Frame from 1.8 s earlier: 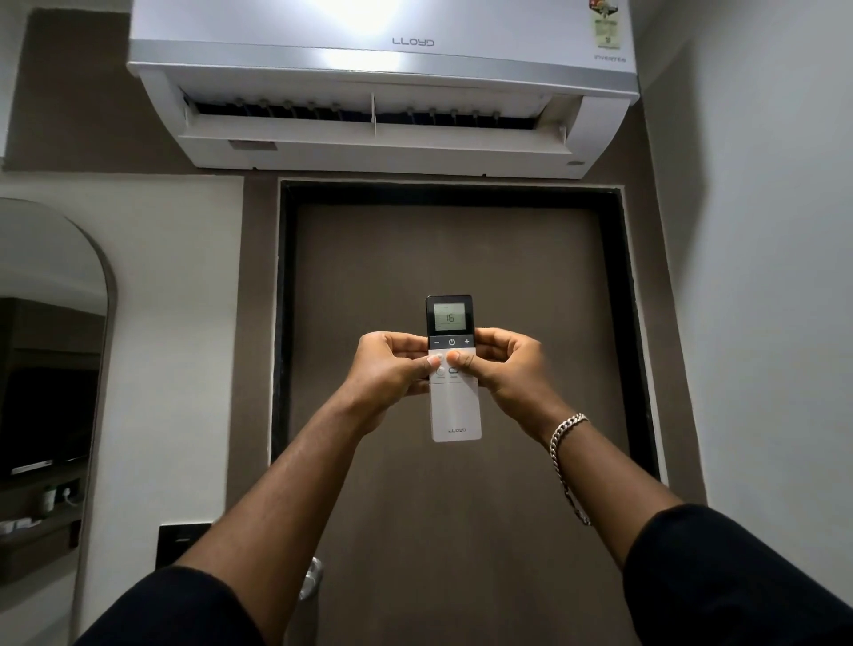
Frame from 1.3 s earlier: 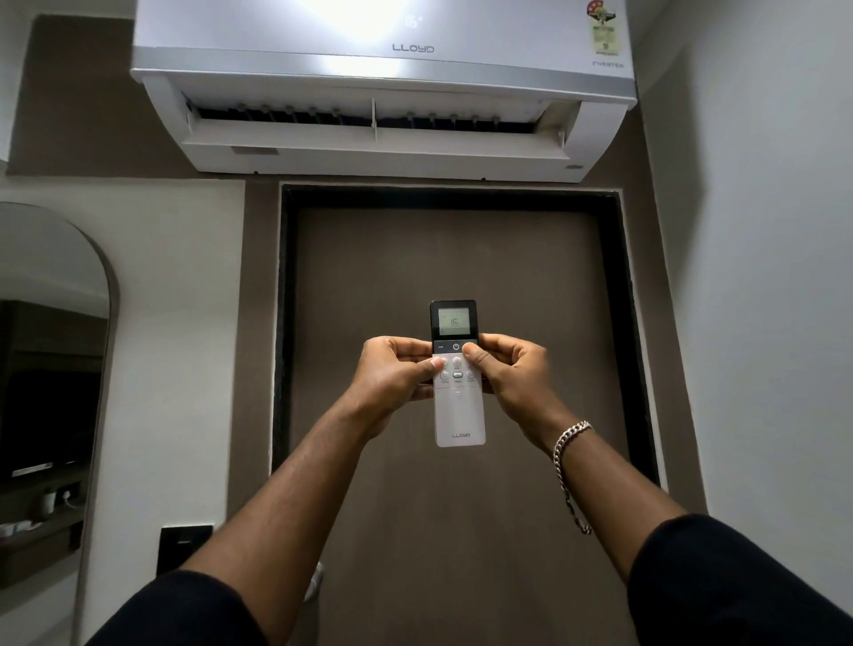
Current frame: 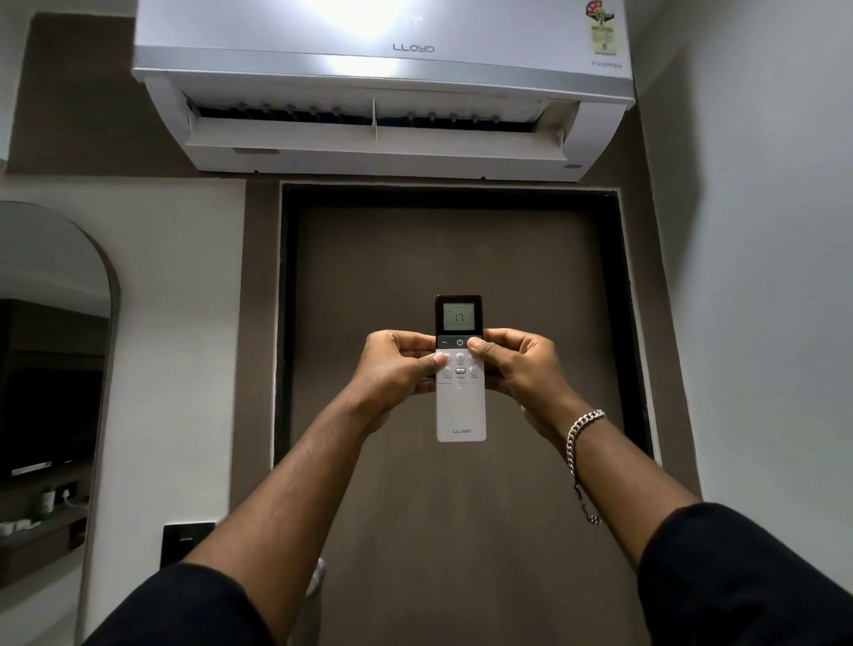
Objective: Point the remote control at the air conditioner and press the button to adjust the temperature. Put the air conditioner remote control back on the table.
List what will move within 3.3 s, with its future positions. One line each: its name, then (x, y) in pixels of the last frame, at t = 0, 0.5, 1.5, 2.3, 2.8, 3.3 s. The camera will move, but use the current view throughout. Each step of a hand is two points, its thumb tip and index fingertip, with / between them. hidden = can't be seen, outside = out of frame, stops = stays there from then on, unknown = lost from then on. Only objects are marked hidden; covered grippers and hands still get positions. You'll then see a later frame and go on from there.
white and black air conditioner remote: (461, 369) (461, 364) (448, 366) (554, 601) outside hidden
left hand: (446, 356)/(444, 347) (446, 351)/(443, 344) (433, 355)/(431, 345) (543, 604)/(544, 590) outside unknown
right hand: (473, 343)/(470, 340) (472, 337)/(470, 334) (462, 343)/(458, 337) (576, 603)/(582, 596) outside unknown

